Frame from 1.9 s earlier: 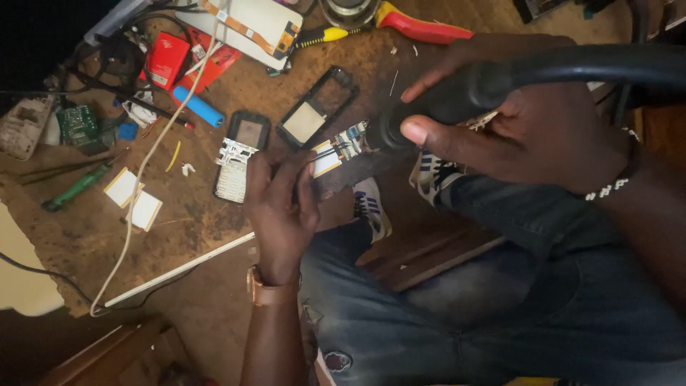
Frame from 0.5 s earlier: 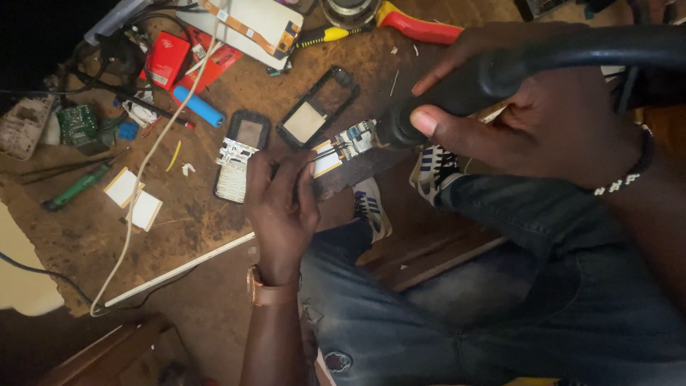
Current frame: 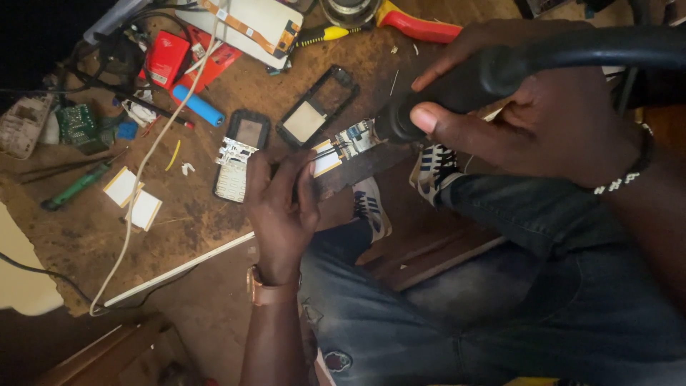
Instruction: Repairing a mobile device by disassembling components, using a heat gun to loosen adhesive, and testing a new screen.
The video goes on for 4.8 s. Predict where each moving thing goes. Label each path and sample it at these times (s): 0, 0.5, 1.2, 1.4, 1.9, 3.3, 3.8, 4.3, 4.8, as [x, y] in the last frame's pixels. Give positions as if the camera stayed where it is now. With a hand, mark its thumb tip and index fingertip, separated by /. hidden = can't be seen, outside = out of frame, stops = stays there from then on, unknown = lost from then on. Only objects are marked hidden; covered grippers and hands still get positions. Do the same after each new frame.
black hot air gun: [461, 87] [465, 83] [468, 77] [471, 71] [467, 75] [449, 94] [451, 95] [457, 89] [462, 82]
right hand: [416, 113]/[419, 86] [420, 108]/[425, 87] [426, 99]/[433, 80] [431, 91]/[434, 74] [429, 98]/[435, 82] [411, 121]/[409, 93] [412, 120]/[412, 93] [414, 115]/[416, 93] [420, 109]/[426, 88]

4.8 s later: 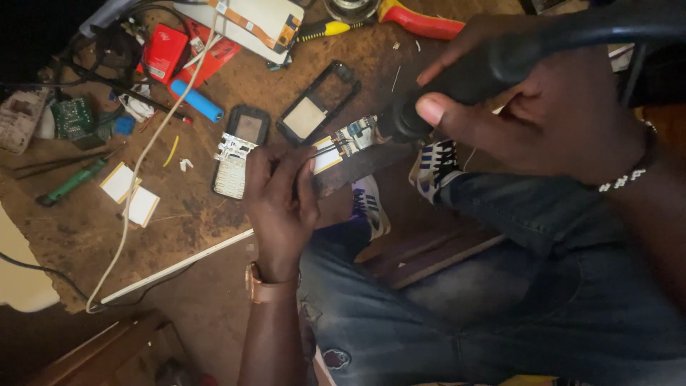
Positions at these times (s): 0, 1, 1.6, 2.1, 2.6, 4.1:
black hot air gun: [466, 78] [465, 73] [463, 78] [458, 83] [454, 88] [465, 79]
right hand: [424, 105]/[429, 84] [422, 99]/[428, 78] [422, 102]/[426, 80] [417, 107]/[418, 83] [414, 114]/[415, 90] [421, 103]/[425, 83]

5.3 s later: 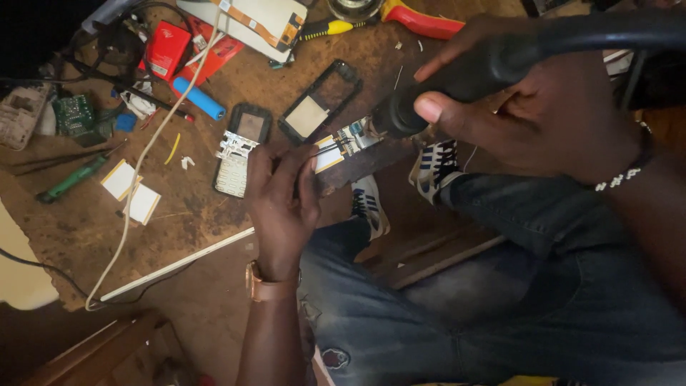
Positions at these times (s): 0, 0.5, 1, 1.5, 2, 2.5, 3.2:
black hot air gun: [463, 77] [458, 83] [459, 86] [461, 86] [472, 74] stops
right hand: [421, 103]/[426, 80] [420, 108]/[420, 82] [418, 109]/[420, 85] [419, 112]/[420, 90] [431, 99]/[438, 90] [430, 92]/[437, 76] [431, 97]/[437, 76]

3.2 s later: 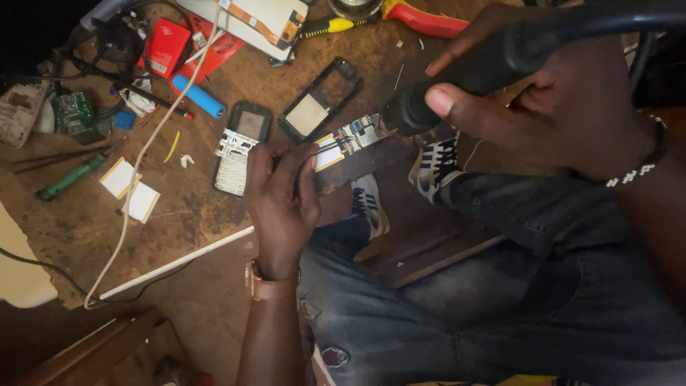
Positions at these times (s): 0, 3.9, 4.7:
black hot air gun: [475, 70] outside hidden
left hand: [307, 157]/[314, 146] [285, 157]/[277, 147] [314, 278]/[313, 266]
right hand: [433, 96]/[440, 74] outside outside/[502, 342]

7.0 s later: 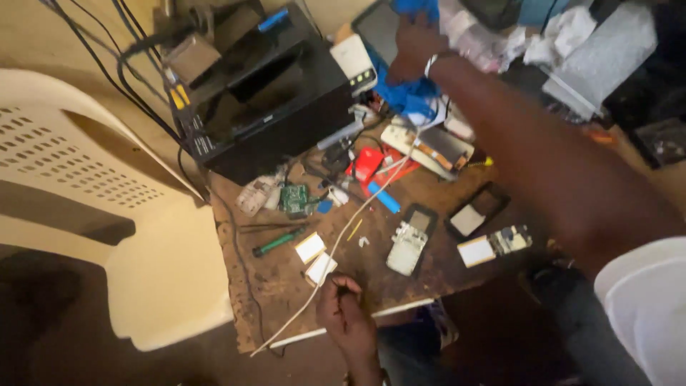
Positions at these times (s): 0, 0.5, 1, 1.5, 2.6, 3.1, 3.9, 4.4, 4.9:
left hand: [348, 297]/[359, 298] [349, 294]/[357, 292] [347, 293]/[358, 291] [349, 291]/[361, 290] [349, 289]/[361, 290] [355, 279]/[364, 286] [323, 268]/[345, 281] [333, 277]/[343, 275] [345, 276]/[353, 275]
right hand: [384, 86]/[403, 11] [375, 69]/[401, 44] [378, 62]/[406, 42] [459, 348]/[401, 294] [476, 243]/[466, 216] [555, 160]/[564, 149] [602, 151]/[597, 139] [597, 156]/[591, 142] [591, 157]/[588, 140]

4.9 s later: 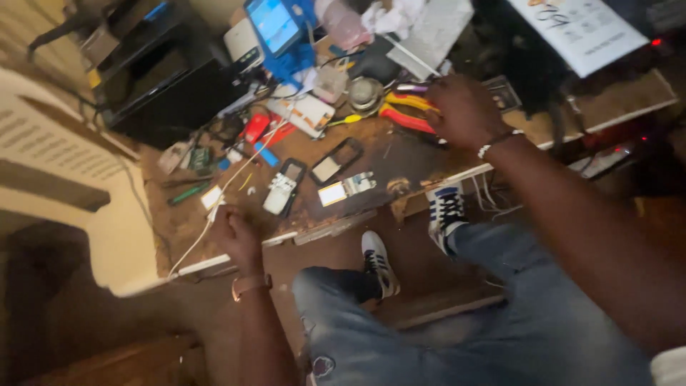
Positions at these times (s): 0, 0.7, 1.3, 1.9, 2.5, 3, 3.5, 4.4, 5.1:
white phone screen with orange flex cable: [300, 110] [300, 110] [292, 111] [292, 131] [214, 226] [216, 217] [211, 209] stops
left hand: [233, 215]/[242, 215] [237, 224]/[244, 221] [231, 223]/[242, 218] [235, 225]/[228, 217] [202, 225]/[212, 196] [223, 218]/[233, 189] [243, 210]/[256, 186] [241, 212]/[255, 190] [245, 212]/[250, 192]
right hand: [427, 113]/[427, 99] [328, 132]/[319, 124] [314, 143]/[315, 101] [317, 165]/[326, 132] [255, 249]/[265, 224] [262, 242]/[248, 236] [262, 218]/[245, 201] [256, 221]/[240, 210] [247, 222]/[244, 209]

